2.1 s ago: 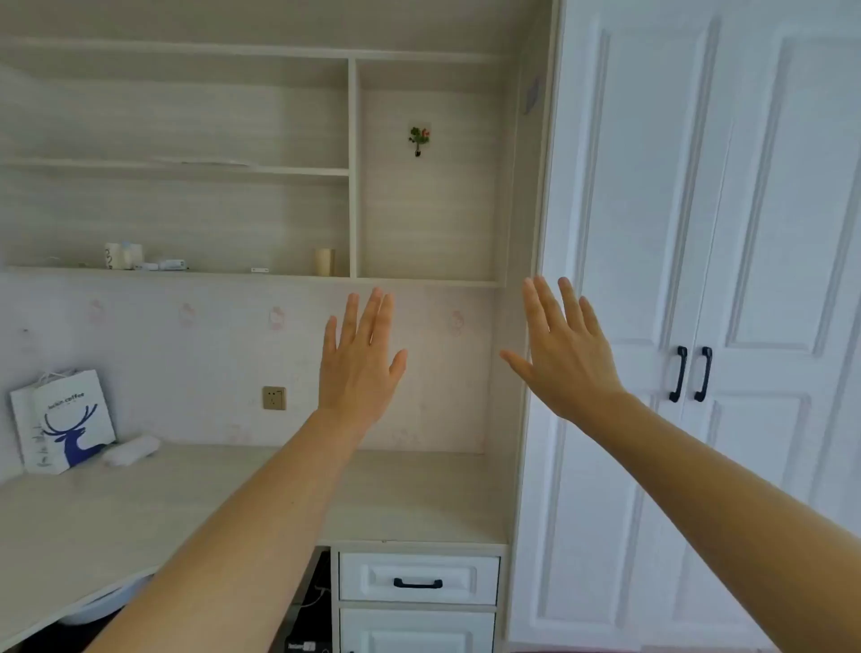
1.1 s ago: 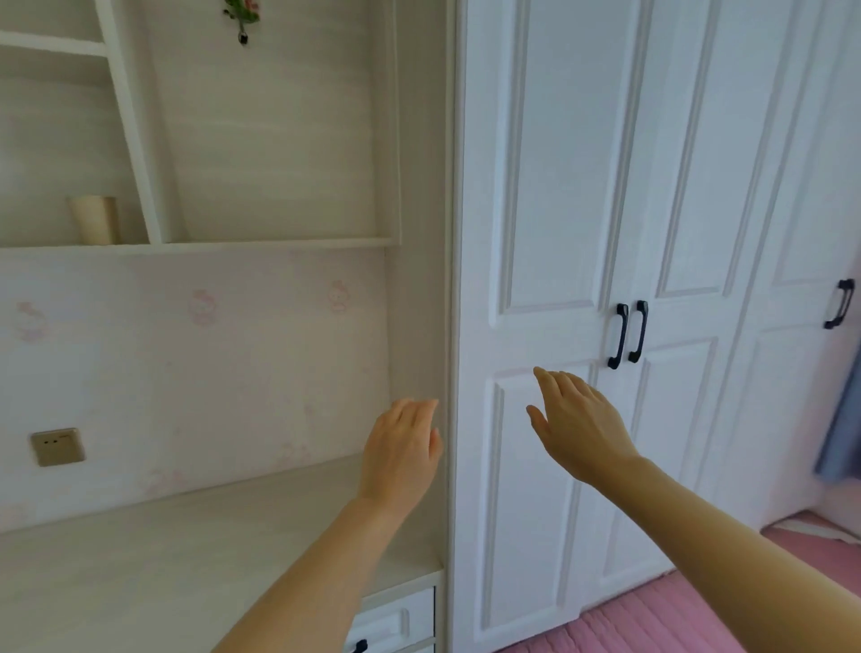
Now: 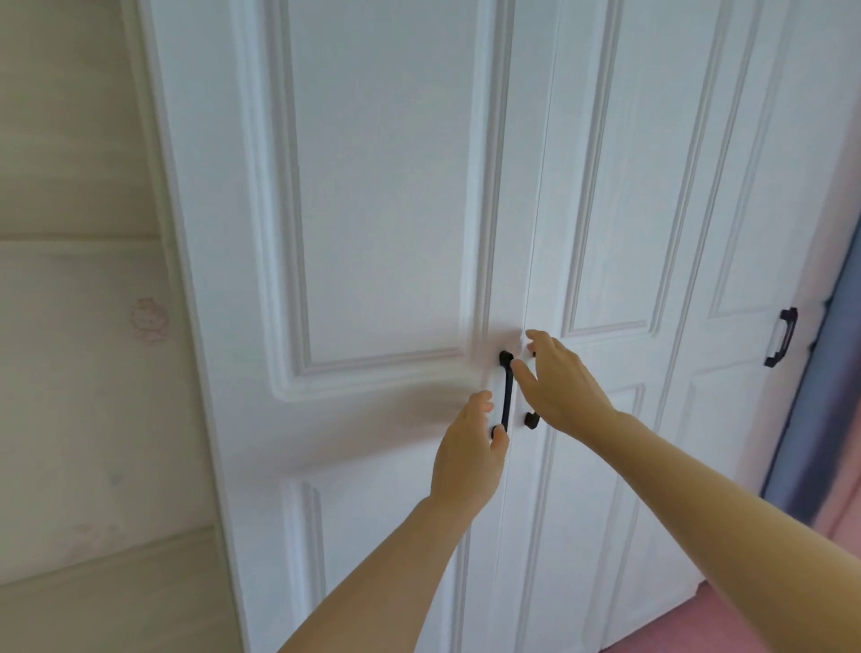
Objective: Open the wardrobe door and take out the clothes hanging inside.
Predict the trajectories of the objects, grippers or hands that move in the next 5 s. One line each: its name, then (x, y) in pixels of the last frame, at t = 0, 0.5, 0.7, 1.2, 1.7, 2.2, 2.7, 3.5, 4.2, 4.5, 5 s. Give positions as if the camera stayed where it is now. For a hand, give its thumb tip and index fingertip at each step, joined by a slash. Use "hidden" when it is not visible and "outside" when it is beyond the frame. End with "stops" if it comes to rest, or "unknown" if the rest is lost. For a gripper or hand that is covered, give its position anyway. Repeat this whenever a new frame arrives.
white wardrobe door with black handle: (377, 303) (377, 303) (387, 311) (394, 325) (360, 384) (245, 469) (180, 451) (179, 424) (24, 378) stops
left hand: (498, 424)/(493, 392) (519, 416)/(510, 386) (523, 424)/(521, 397) (559, 485)/(559, 456) outside/(560, 614) outside unknown
right hand: (517, 357)/(528, 336) (526, 319)/(532, 304) (535, 319)/(535, 299) (591, 356)/(581, 340) (640, 476)/(640, 437) outside unknown

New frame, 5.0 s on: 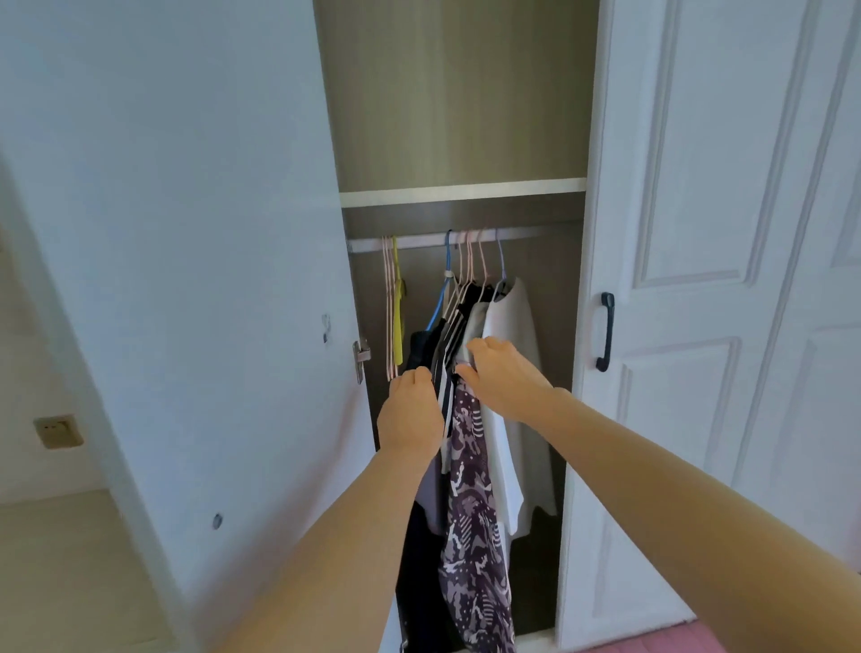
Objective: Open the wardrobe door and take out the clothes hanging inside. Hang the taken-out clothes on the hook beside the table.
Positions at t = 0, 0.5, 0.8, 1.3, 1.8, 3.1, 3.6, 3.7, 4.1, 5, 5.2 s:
black drawstring pants on blue hanger: (420, 471) (420, 471) (420, 471) (468, 388) (460, 371) (445, 416) outside hidden hidden hidden hidden
black top on pink hanger: (445, 323) (445, 323) (445, 323) (445, 323) (485, 412) (485, 438) (539, 592) outside outside hidden hidden
left hand: (423, 392)/(427, 370) (423, 386)/(412, 358) (430, 376)/(420, 353) (463, 340)/(452, 334) (470, 327)/(470, 324) (456, 319)/(461, 329) (477, 381)/(489, 389) (480, 401)/(494, 410) (472, 537)/(489, 526) unknown
right hand: (462, 363)/(472, 352) (435, 365)/(432, 334) (445, 362)/(449, 349) (475, 341)/(495, 335) (486, 337)/(488, 318) (487, 321)/(480, 323) (539, 389)/(528, 416) (558, 412)/(544, 437) (623, 578)/(572, 558) unknown

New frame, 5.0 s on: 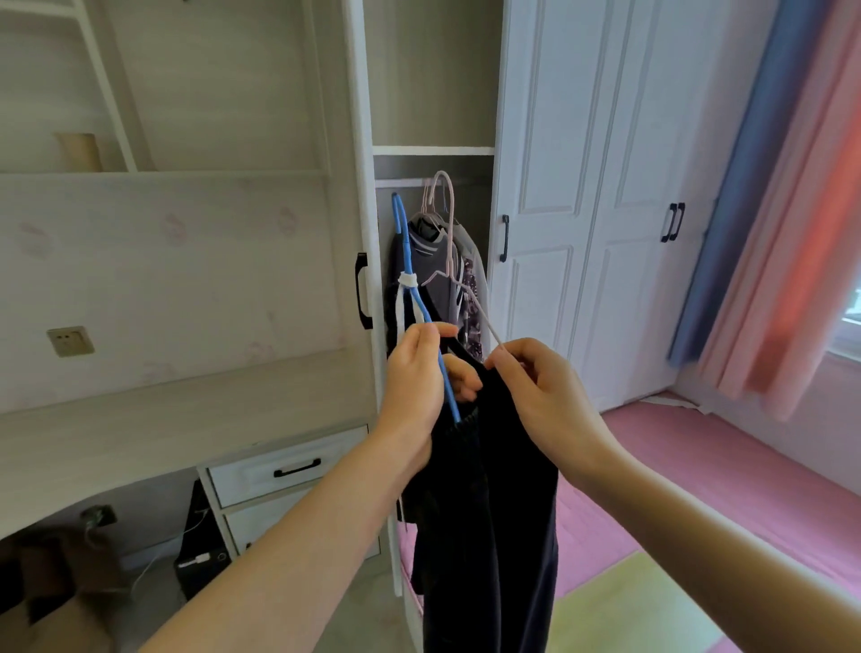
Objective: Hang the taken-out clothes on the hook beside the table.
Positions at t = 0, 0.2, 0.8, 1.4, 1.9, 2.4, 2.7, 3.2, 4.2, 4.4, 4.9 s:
black drawstring pants on blue hanger: (451, 532) (448, 573) outside outside outside outside outside outside outside outside outside
black top on pink hanger: (522, 518) (537, 576) outside outside (402, 631) (45, 592) outside (58, 473) outside outside hidden
left hand: (432, 324)/(461, 334) (426, 343)/(462, 351) (425, 392)/(451, 390) (345, 444)/(365, 407) (169, 477)/(166, 444) outside outside outside outside outside outside
right hand: (497, 348)/(486, 363) (511, 385)/(495, 405) (568, 446)/(554, 475) (478, 530)/(465, 557) (267, 540)/(245, 539) outside outside outside outside outside outside

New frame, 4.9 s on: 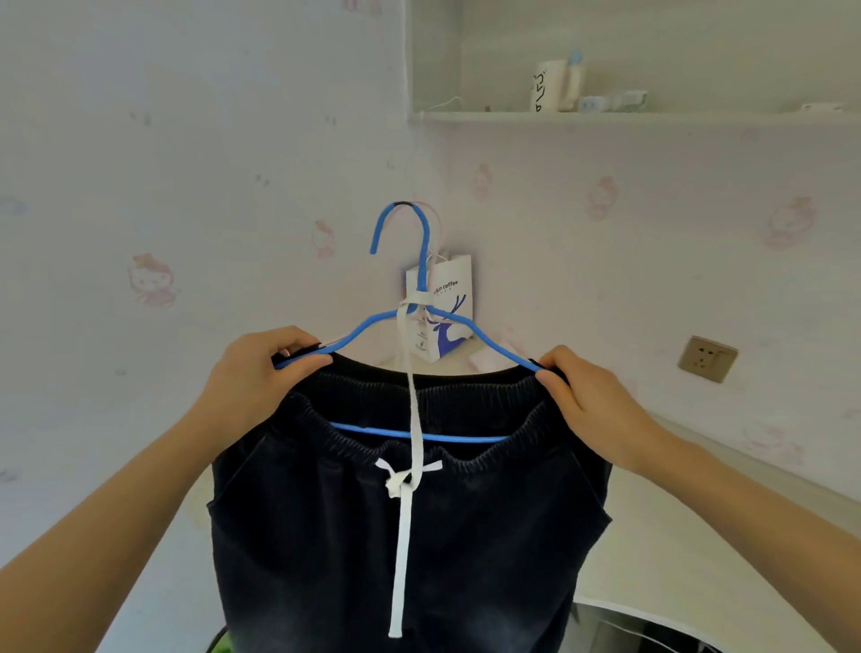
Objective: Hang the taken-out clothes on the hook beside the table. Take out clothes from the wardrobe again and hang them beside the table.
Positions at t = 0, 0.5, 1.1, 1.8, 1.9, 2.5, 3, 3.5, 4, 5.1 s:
black drawstring pants on blue hanger: (408, 545) (415, 451) (418, 502) (426, 507) (423, 510) (422, 512) (415, 519) stops
left hand: (327, 357)/(325, 359) (356, 295)/(353, 297) (374, 362)/(372, 364) (385, 376)/(372, 362) (396, 386)/(382, 370) (401, 393)/(393, 375) (400, 399)/(395, 383) (403, 451)/(398, 440) (387, 536)/(387, 515) outside
right hand: (540, 370)/(537, 381) (489, 290)/(488, 297) (462, 357)/(464, 363) (460, 361)/(462, 368) (459, 364)/(462, 369) (460, 366)/(465, 370) (455, 385)/(462, 369) (450, 444)/(457, 426) (453, 536)/(468, 513) outside

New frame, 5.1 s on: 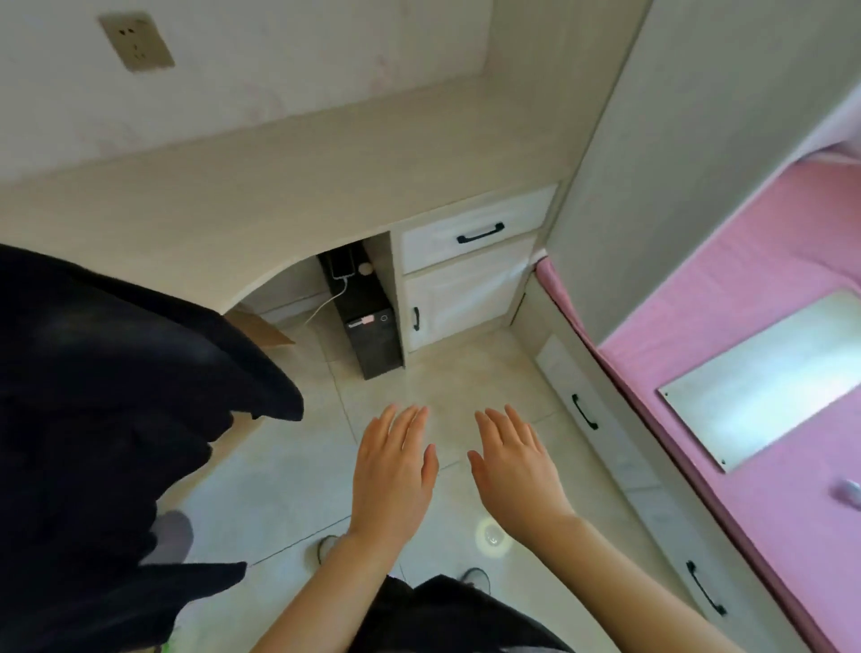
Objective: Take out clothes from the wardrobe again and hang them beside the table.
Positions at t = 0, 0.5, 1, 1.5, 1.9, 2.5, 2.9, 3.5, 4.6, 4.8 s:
left hand: (432, 447)/(422, 412) (655, 476)/(657, 441) (767, 374)/(773, 345) (802, 270)/(809, 246) (810, 175)/(817, 154) (792, 43)/(794, 10) outside outside outside outside
right hand: (471, 471)/(487, 430) (710, 528)/(739, 498) (819, 424)/(837, 404) (855, 289)/outside outside outside outside outside outside outside

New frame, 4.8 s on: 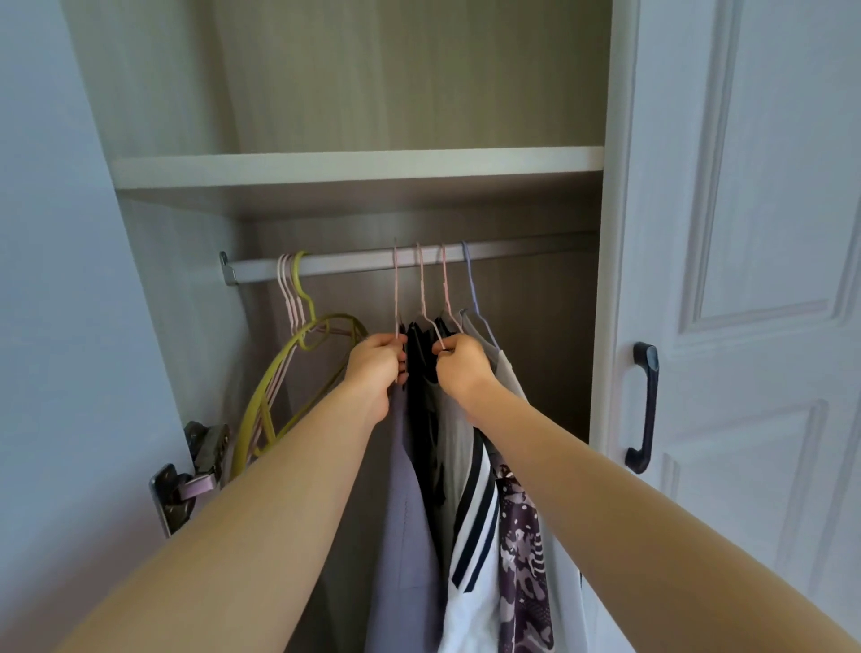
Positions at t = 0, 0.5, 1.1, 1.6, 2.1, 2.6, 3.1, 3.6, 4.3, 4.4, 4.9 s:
gray printed T-shirt on pink hanger: (404, 525) (407, 575) outside outside hidden hidden hidden hidden hidden hidden hidden
white striped-sleeve T-shirt on pink hanger: (465, 505) (472, 539) outside hidden hidden hidden hidden hidden hidden hidden hidden
left hand: (396, 346)/(407, 340) (397, 348)/(408, 342) (364, 519)/(381, 500) unknown
right hand: (447, 361)/(435, 355) (456, 370)/(439, 360) (508, 531)/(482, 517) unknown

